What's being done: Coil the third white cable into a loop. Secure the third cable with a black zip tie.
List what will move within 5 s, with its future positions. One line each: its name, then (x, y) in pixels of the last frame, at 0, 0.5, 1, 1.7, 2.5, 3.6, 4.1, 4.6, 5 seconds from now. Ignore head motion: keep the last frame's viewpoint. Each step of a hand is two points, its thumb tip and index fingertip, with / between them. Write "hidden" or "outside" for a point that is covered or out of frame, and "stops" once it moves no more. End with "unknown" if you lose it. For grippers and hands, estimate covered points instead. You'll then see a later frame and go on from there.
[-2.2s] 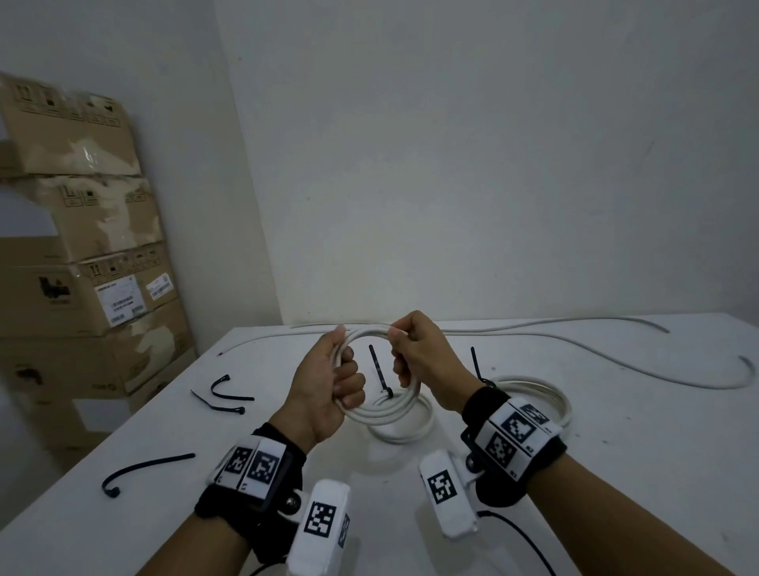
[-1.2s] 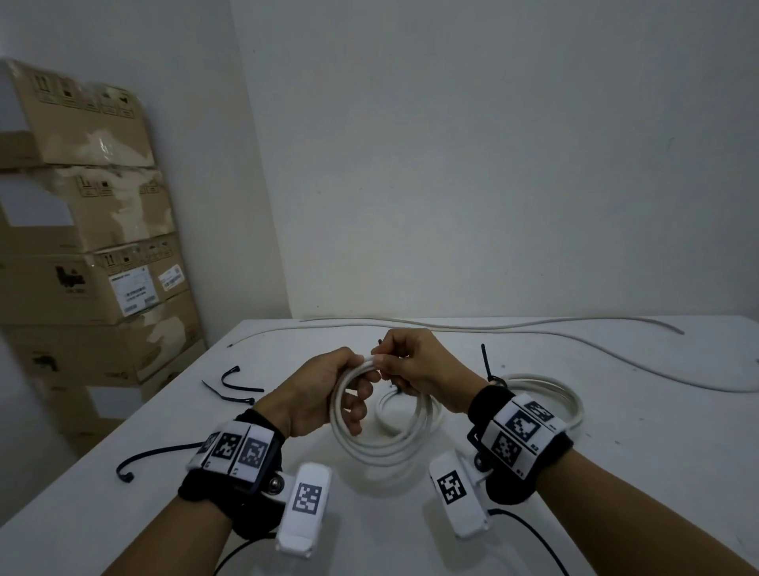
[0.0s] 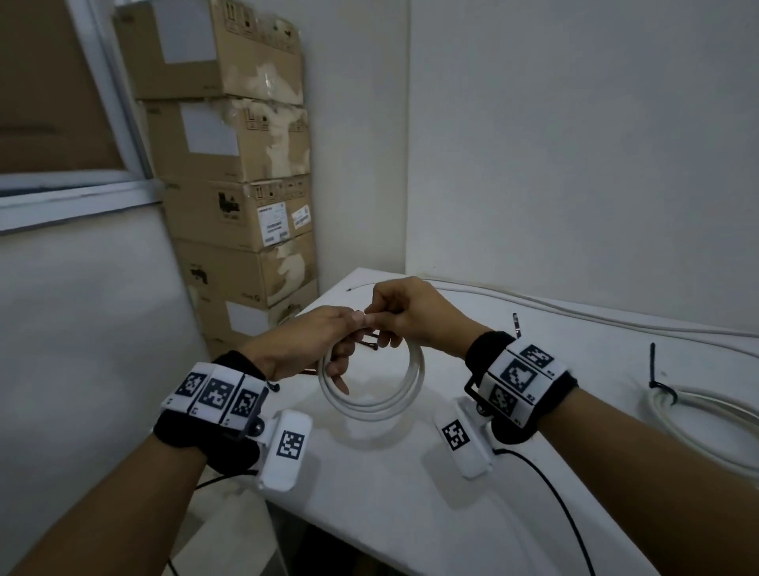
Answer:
white cable (small coil): (372, 375) (292, 364) (289, 359) (452, 338) (566, 370) (560, 381) (553, 385) stops
black zip tie: (308, 372) (308, 372) (305, 364) (547, 364) (608, 378) (588, 346) (588, 348) (581, 344) (591, 316)
left hand: (369, 311)/(363, 335) (288, 307)/(283, 330) (282, 304)/(280, 325) (447, 282)/(443, 304) (574, 303)/(567, 331) (563, 321)/(562, 352) (570, 327)/(568, 343) (552, 316)/(562, 334) (554, 317)/(546, 338)
right hand: (362, 318)/(381, 322) (350, 345)/(347, 349) (347, 362)/(352, 370) (552, 332)/(575, 329) (585, 362)/(582, 352) (563, 361)/(572, 354) (565, 362)/(574, 354) (587, 344)/(565, 337) (590, 320)/(576, 341)

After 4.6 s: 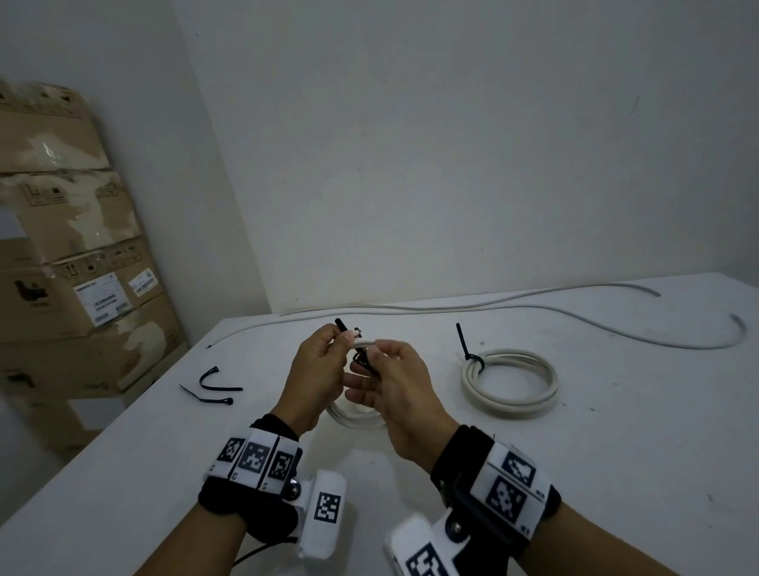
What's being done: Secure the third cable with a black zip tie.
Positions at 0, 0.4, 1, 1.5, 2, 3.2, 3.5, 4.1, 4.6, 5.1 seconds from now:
white cable (small coil): (358, 390) (351, 393) (360, 383) (360, 385) (363, 383) (377, 394) (396, 396) (398, 396) (420, 405) (437, 414)
black zip tie: (359, 352) (353, 327) (353, 323) (353, 324) (356, 328) (374, 345) (387, 336) (390, 347) (410, 331) (429, 325)
left hand: (350, 330)/(362, 343) (348, 331)/(348, 351) (350, 330)/(354, 339) (349, 331)/(351, 343) (352, 336)/(352, 349) (364, 338)/(370, 357) (380, 329)/(394, 351) (374, 333)/(390, 357) (405, 339)/(414, 371) (424, 340)/(427, 381)
right hand: (372, 348)/(356, 347) (358, 329)/(352, 351) (359, 327)/(356, 350) (359, 327)/(358, 354) (361, 333)/(362, 356) (368, 321)/(367, 325) (374, 299)/(375, 307) (381, 324)/(382, 329) (395, 282)/(398, 292) (410, 271)/(414, 282)

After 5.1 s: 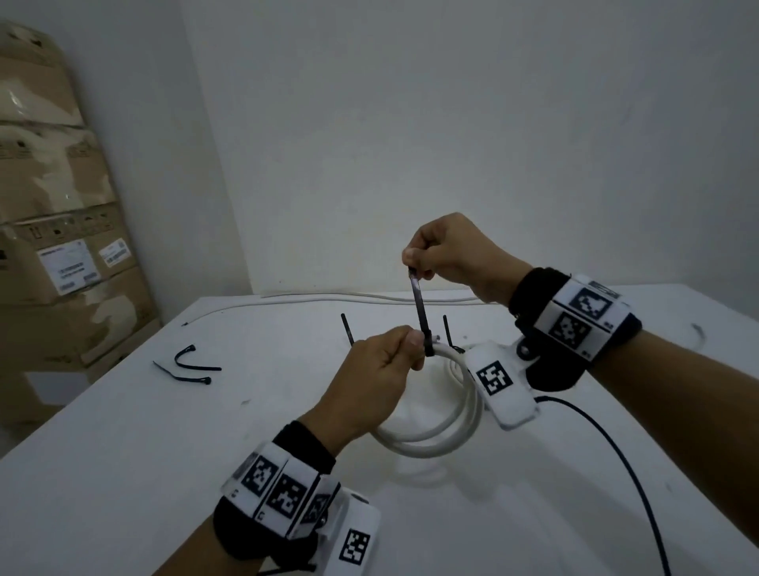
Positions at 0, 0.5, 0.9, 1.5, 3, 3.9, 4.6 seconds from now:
white cable (small coil): (427, 400) (428, 426) (422, 428) (401, 400) (379, 362) (395, 384) (372, 365)
black zip tie: (422, 314) (420, 326) (412, 331) (368, 317) (358, 287) (370, 303) (352, 313)
left hand: (419, 327)/(419, 368) (419, 348)/(419, 389) (410, 346)/(417, 382) (378, 327)/(383, 341) (334, 336)/(345, 355) (358, 332)/(369, 337) (343, 365)/(328, 344)
right hand: (407, 258)/(411, 269) (402, 271)/(410, 281) (394, 273)/(393, 297) (407, 345)/(407, 366) (411, 320)/(392, 319) (408, 323)/(394, 327) (392, 346)/(397, 339)

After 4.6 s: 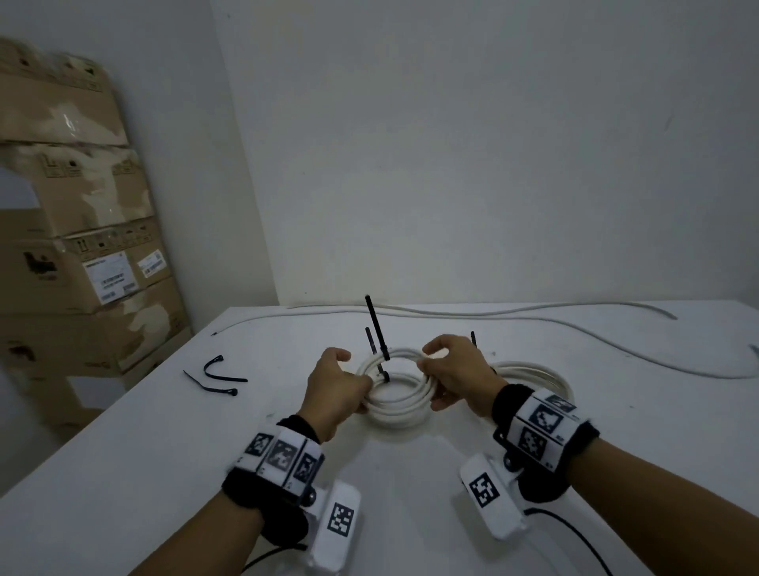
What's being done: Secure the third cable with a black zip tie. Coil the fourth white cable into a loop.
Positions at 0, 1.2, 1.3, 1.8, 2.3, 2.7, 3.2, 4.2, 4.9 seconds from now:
black zip tie: (377, 328) hidden hidden (380, 352) stops
long white cable: (522, 317) (552, 310) (577, 309) (604, 309) (582, 141) (457, 143) (304, 239) (308, 294) (311, 311)
left hand: (367, 381)/(352, 359) (502, 296)/(486, 302) (527, 298)/(512, 300) (552, 305)/(541, 302) (538, 211)/(523, 204) (413, 186)/(397, 204) (323, 214)/(343, 239) (285, 253)/(297, 264) (287, 282)/(284, 295)
right hand: (417, 362)/(422, 355) (582, 330)/(592, 331) (607, 338)/(617, 338) (642, 338)/(650, 348) (592, 134)/(590, 150) (529, 110)/(536, 121) (304, 277)/(310, 289) (350, 310)/(339, 284) (366, 311)/(362, 304)

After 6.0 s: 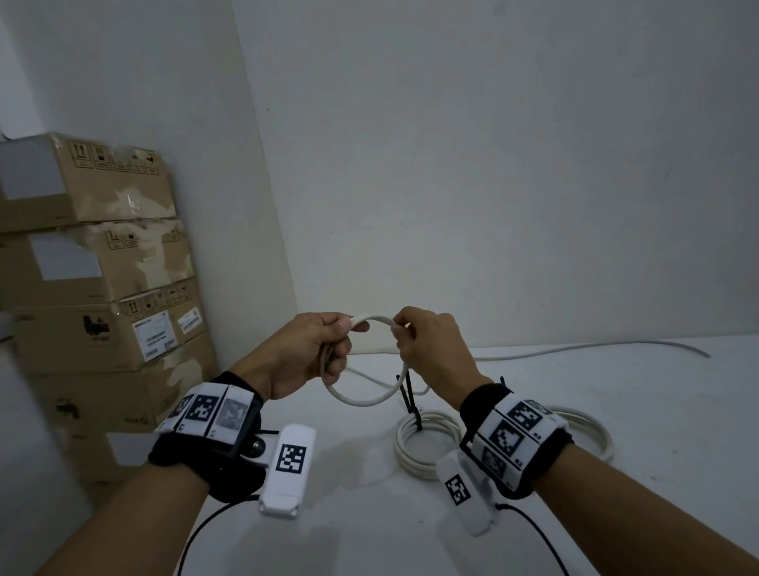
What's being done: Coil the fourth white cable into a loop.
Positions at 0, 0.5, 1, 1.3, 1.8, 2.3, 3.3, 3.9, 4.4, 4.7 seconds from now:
long white cable: (364, 361) (353, 353) (375, 329) (370, 320) (382, 338) (379, 301) (395, 320) (401, 342) (394, 316) (403, 336)
left hand: (347, 319)/(365, 332) (334, 308)/(348, 322) (347, 294)/(364, 299) (347, 262)/(358, 282) (345, 285)/(361, 300) (335, 247)/(345, 277) (357, 256)/(363, 289) (367, 288)/(377, 300) (349, 254)/(352, 293) (353, 261)/(356, 298)
right hand: (394, 322)/(393, 328) (376, 309)/(375, 327) (382, 276)/(385, 287) (379, 273)/(382, 303) (389, 283)/(406, 312) (406, 280)/(412, 310) (410, 280)/(406, 307) (398, 284)/(398, 310) (398, 260)/(403, 288) (418, 264)/(398, 299)

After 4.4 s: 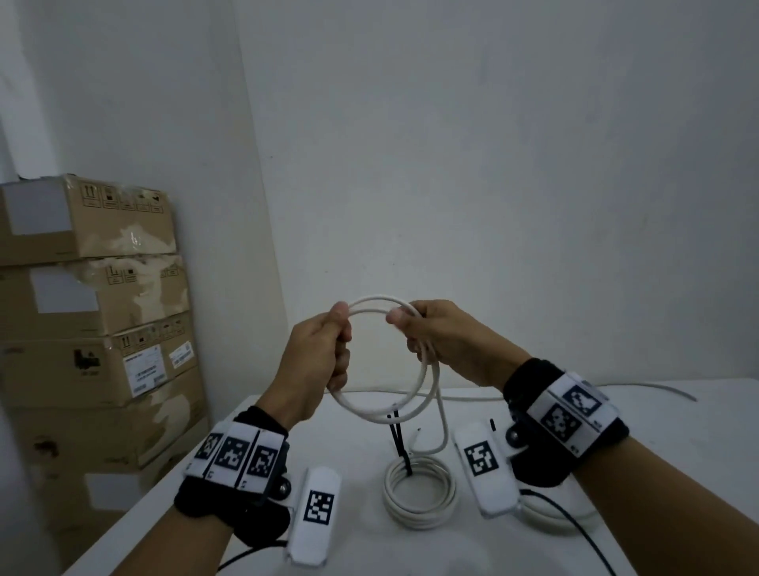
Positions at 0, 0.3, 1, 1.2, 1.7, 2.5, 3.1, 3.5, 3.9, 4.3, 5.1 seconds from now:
long white cable: (383, 360) (391, 380) (383, 362) (381, 362) (372, 346) (365, 402) (373, 454) (390, 466) (385, 447) (386, 449) (405, 538)
left hand: (342, 300)/(343, 337) (346, 307)/(347, 343) (338, 299)/(364, 327) (334, 303)/(354, 329) (315, 303)/(334, 326) (316, 329)/(324, 361) (332, 364)/(341, 383) (344, 341)/(349, 376) (335, 347)/(355, 363) (317, 342)/(335, 353) (352, 355)/(365, 371)
right hand: (388, 307)/(392, 333) (407, 311)/(388, 343) (419, 347)/(408, 339) (414, 346)/(405, 344) (400, 402)/(378, 418) (403, 379)/(388, 391) (380, 380)/(375, 404) (377, 361)/(393, 378) (414, 341)/(406, 351) (389, 360)/(394, 372) (338, 404)/(342, 400)

